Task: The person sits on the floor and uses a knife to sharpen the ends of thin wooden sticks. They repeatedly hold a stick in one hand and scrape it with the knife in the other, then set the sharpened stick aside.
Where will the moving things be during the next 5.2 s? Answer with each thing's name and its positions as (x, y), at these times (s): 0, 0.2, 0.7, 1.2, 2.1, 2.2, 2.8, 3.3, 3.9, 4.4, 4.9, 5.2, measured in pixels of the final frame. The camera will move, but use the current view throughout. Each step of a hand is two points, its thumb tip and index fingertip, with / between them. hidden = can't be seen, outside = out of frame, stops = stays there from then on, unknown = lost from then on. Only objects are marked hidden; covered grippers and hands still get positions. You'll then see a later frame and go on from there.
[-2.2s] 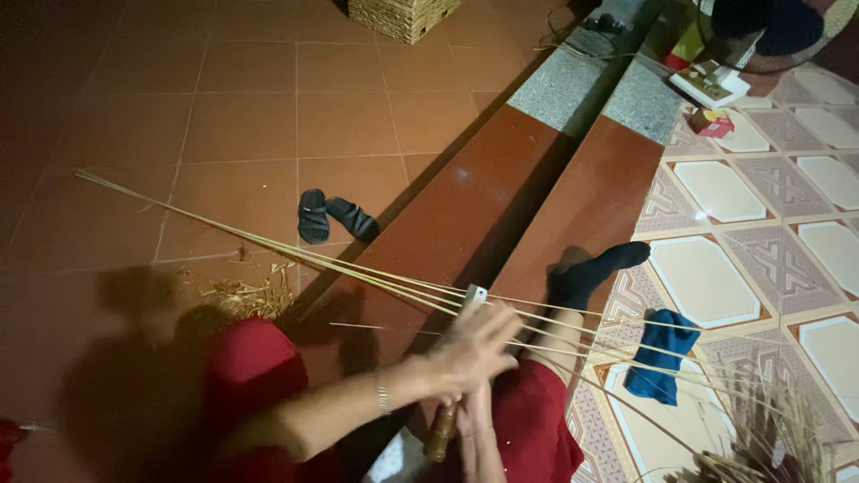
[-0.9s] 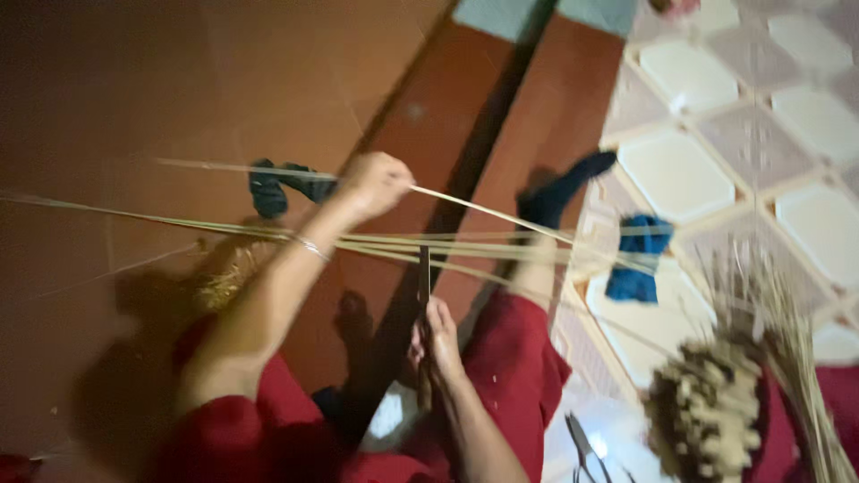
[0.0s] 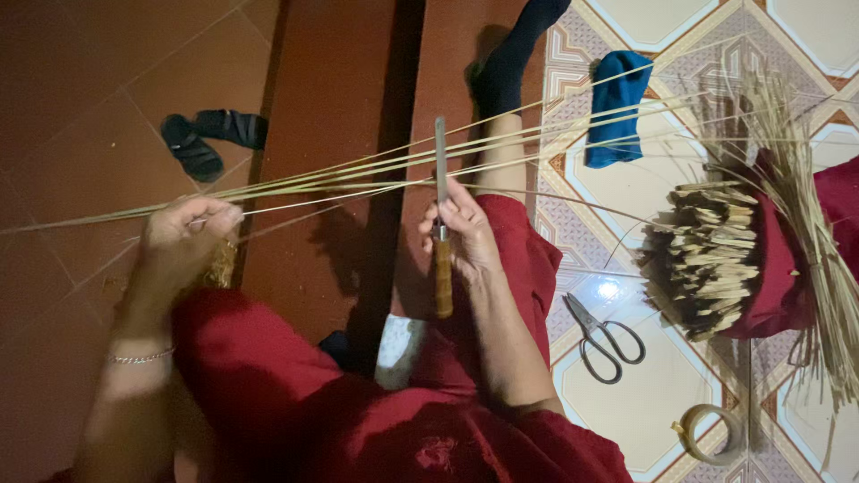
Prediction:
knife with wooden handle: (442, 221) (427, 231) (356, 277) (362, 286) (366, 298) (369, 297) (407, 275) (340, 316) (400, 278) (386, 292) (382, 299) (395, 294)
thin bamboo strip: (342, 197) (331, 218) (368, 242) (326, 281) (333, 297) (331, 299) (335, 288) (364, 281) (322, 296) (334, 293) (337, 301) (321, 306)
left hand: (231, 217)/(234, 219) (219, 238)/(220, 235) (310, 277)/(306, 276) (255, 328)/(252, 326) (281, 332)/(281, 329) (271, 339)/(271, 337) (208, 361)/(214, 360) (314, 318)/(314, 317) (214, 357)/(223, 352) (251, 340)/(249, 309) (301, 322)/(303, 321) (253, 340)/(257, 338)
right hand: (443, 208)/(439, 173) (427, 222)/(423, 193) (353, 274)/(352, 252) (360, 281)/(359, 260) (363, 294)/(366, 275) (367, 292)/(371, 278) (402, 271)/(405, 256) (337, 316)/(338, 304) (397, 274)/(402, 261) (383, 288)/(386, 277) (379, 295)/(383, 284) (393, 289)/(395, 278)

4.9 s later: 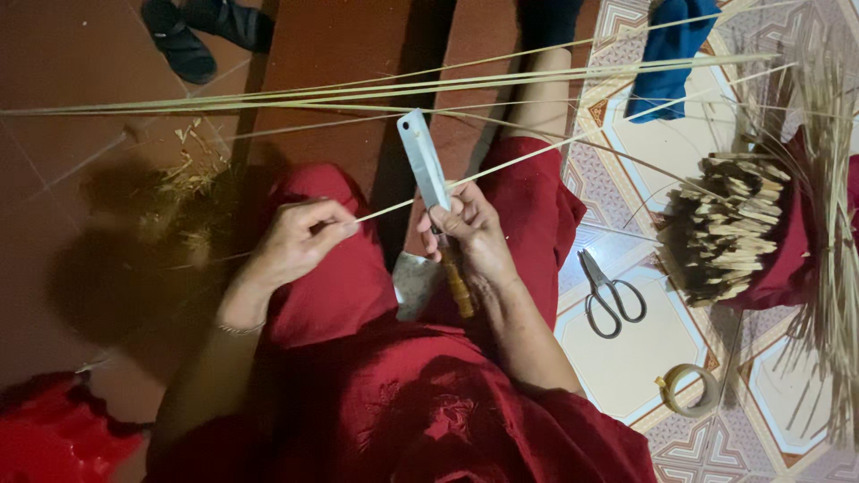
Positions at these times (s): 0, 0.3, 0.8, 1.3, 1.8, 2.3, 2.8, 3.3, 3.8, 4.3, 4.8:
knife with wooden handle: (438, 212) (452, 208) (479, 199) (408, 232) (465, 207) (451, 215) (463, 212) (548, 191) (515, 225) (554, 161) (578, 179)
thin bamboo strip: (389, 209) (373, 213) (333, 213) (386, 224) (342, 220) (343, 230) (297, 237) (269, 230) (338, 169) (290, 134) (252, 167)
left hand: (350, 227)/(351, 227) (298, 240)/(301, 239) (219, 246)/(225, 249) (373, 229)/(373, 225) (287, 237)/(290, 239) (330, 243)/(332, 217) (365, 223)/(370, 222) (336, 206)/(340, 205) (373, 187)/(369, 171) (239, 152)/(258, 128) (177, 150)/(192, 141)
right hand: (437, 207)/(439, 198) (452, 203)/(453, 192) (477, 194)/(480, 182) (405, 232)/(406, 222) (465, 204)/(468, 189) (449, 214)/(452, 202) (461, 212)/(464, 198) (549, 185)/(549, 165) (526, 171)/(525, 157) (565, 157)/(545, 142) (587, 168)/(582, 178)

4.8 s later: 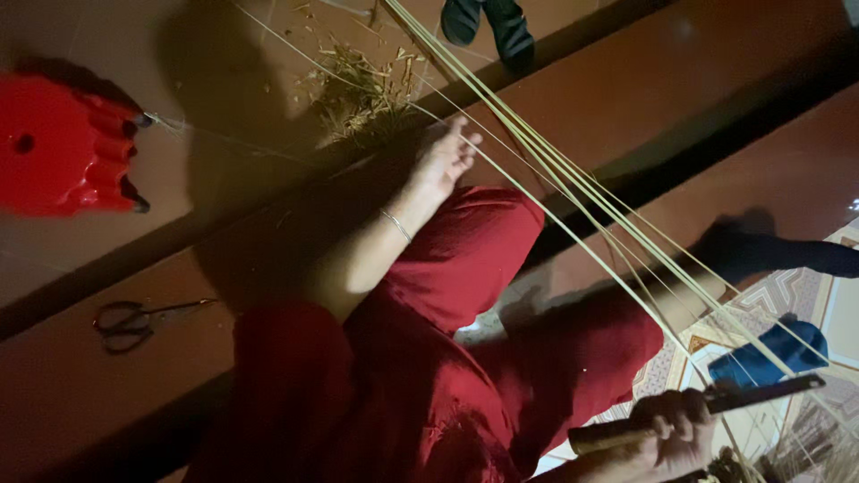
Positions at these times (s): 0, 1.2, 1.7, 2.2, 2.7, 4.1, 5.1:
knife with wooden handle: (698, 411) (684, 391) (737, 356) (659, 331) (575, 339) (582, 363) (619, 364)
thin bamboo strip: (490, 161) (630, 240) (621, 130) (551, 225) (553, 297) (567, 350) (535, 336)
left hand: (467, 103)/(476, 105) (660, 279)/(689, 263) (496, 59)/(520, 39) (383, 149)/(409, 99) (553, 312)/(562, 285) (560, 353)/(560, 354) (518, 332)/(519, 330)
right hand: (711, 411)/(705, 415) (734, 398)/(748, 316) (779, 367)/(794, 316) (680, 333)/(690, 313) (582, 341)/(589, 320) (587, 365)/(594, 351) (625, 366)/(630, 357)

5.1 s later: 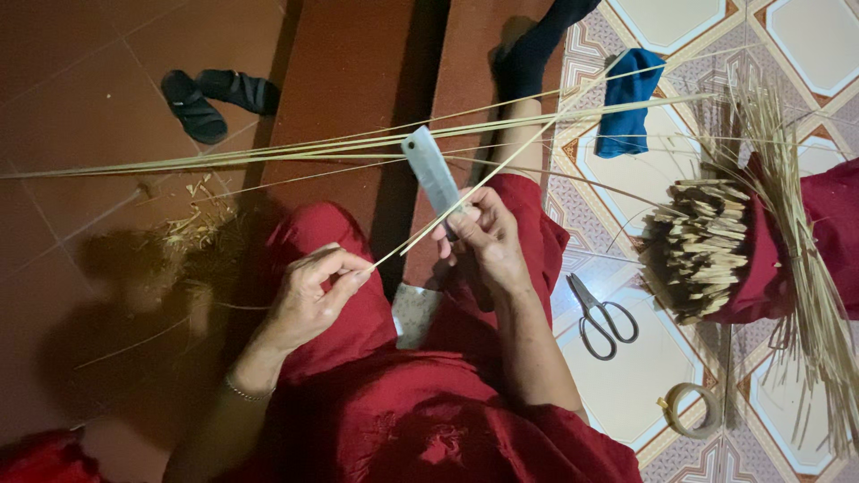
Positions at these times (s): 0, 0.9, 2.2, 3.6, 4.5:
knife with wooden handle: (454, 215) (499, 196) (497, 219) (522, 222) (580, 268)
thin bamboo strip: (380, 262) (344, 264) (433, 236) (407, 232) (418, 251)
thin bamboo sliver: (429, 229) (424, 229) (461, 227) (447, 180) (462, 165)
left hand: (364, 272)/(363, 271) (301, 287)/(305, 285) (445, 234)/(448, 236) (436, 192)/(439, 190) (423, 198)/(426, 198)
right hand: (455, 213)/(457, 203) (500, 192)/(506, 190) (501, 217)/(502, 211) (526, 220)/(518, 194) (589, 260)/(585, 232)

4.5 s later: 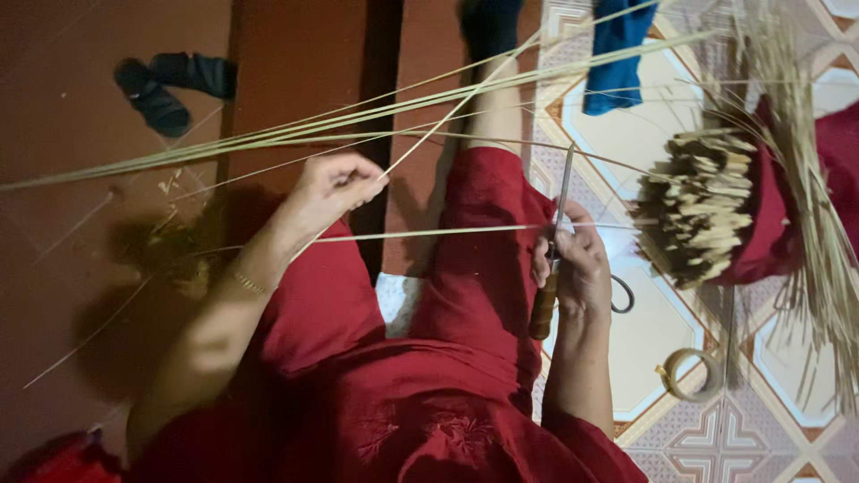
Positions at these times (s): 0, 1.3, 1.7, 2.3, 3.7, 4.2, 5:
knife with wooden handle: (554, 244) (647, 283) (605, 293) (765, 372) (783, 310) (534, 294) (431, 275)
thin bamboo strip: (389, 236) (409, 250) (459, 243) (490, 242) (452, 200) (396, 236) (323, 283)
thin bamboo sliver: (419, 142) (420, 107) (519, 242) (778, 330) hidden hidden hidden
left hand: (380, 184)/(384, 183) (325, 195)/(331, 181) (461, 237)/(469, 233) (467, 238)/(469, 171) (443, 194)/(444, 191) (433, 218)/(437, 215) (400, 257)/(400, 252)
right hand: (562, 236)/(560, 204) (693, 267)/(672, 228) (583, 287)/(574, 262) (788, 346)/(773, 345) (832, 272)/(789, 258) (559, 266)/(507, 255) (428, 266)/(422, 246)

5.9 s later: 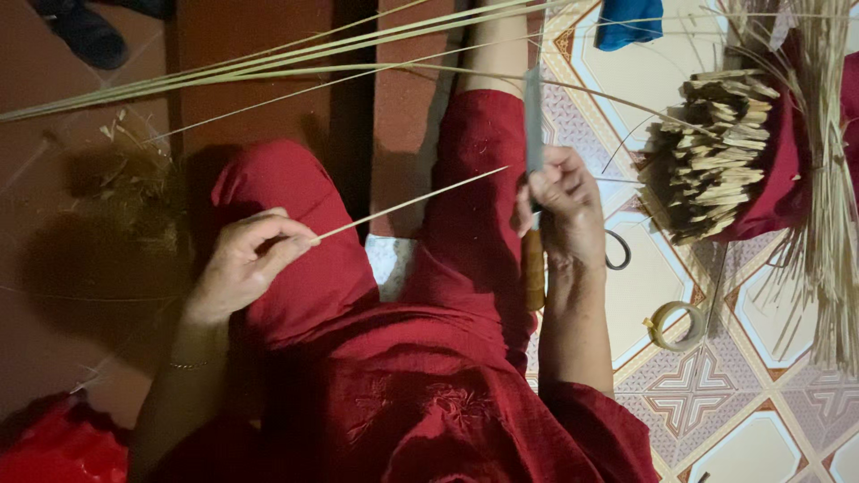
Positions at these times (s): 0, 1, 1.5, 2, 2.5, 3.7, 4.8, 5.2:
knife with wooden handle: (533, 192) (659, 140) (409, 250) (442, 231) (486, 210) (671, 165) (489, 201) (412, 251)
thin bamboo strip: (295, 246) (293, 236) (378, 233) (377, 235) (386, 231) (321, 176) (379, 212) (396, 224)
left hand: (306, 241)/(309, 238) (279, 253)/(293, 246) (379, 241)/(389, 240) (347, 259)/(359, 256) (300, 279)/(316, 273) (251, 244)/(270, 236) (344, 245)/(360, 246) (371, 248)/(383, 247)
right hand: (538, 175)/(542, 160) (661, 142)/(658, 106) (407, 244)/(397, 215) (443, 222)/(440, 204) (490, 204)/(490, 185) (679, 152)/(686, 110) (486, 199)/(483, 153) (412, 241)/(403, 221)

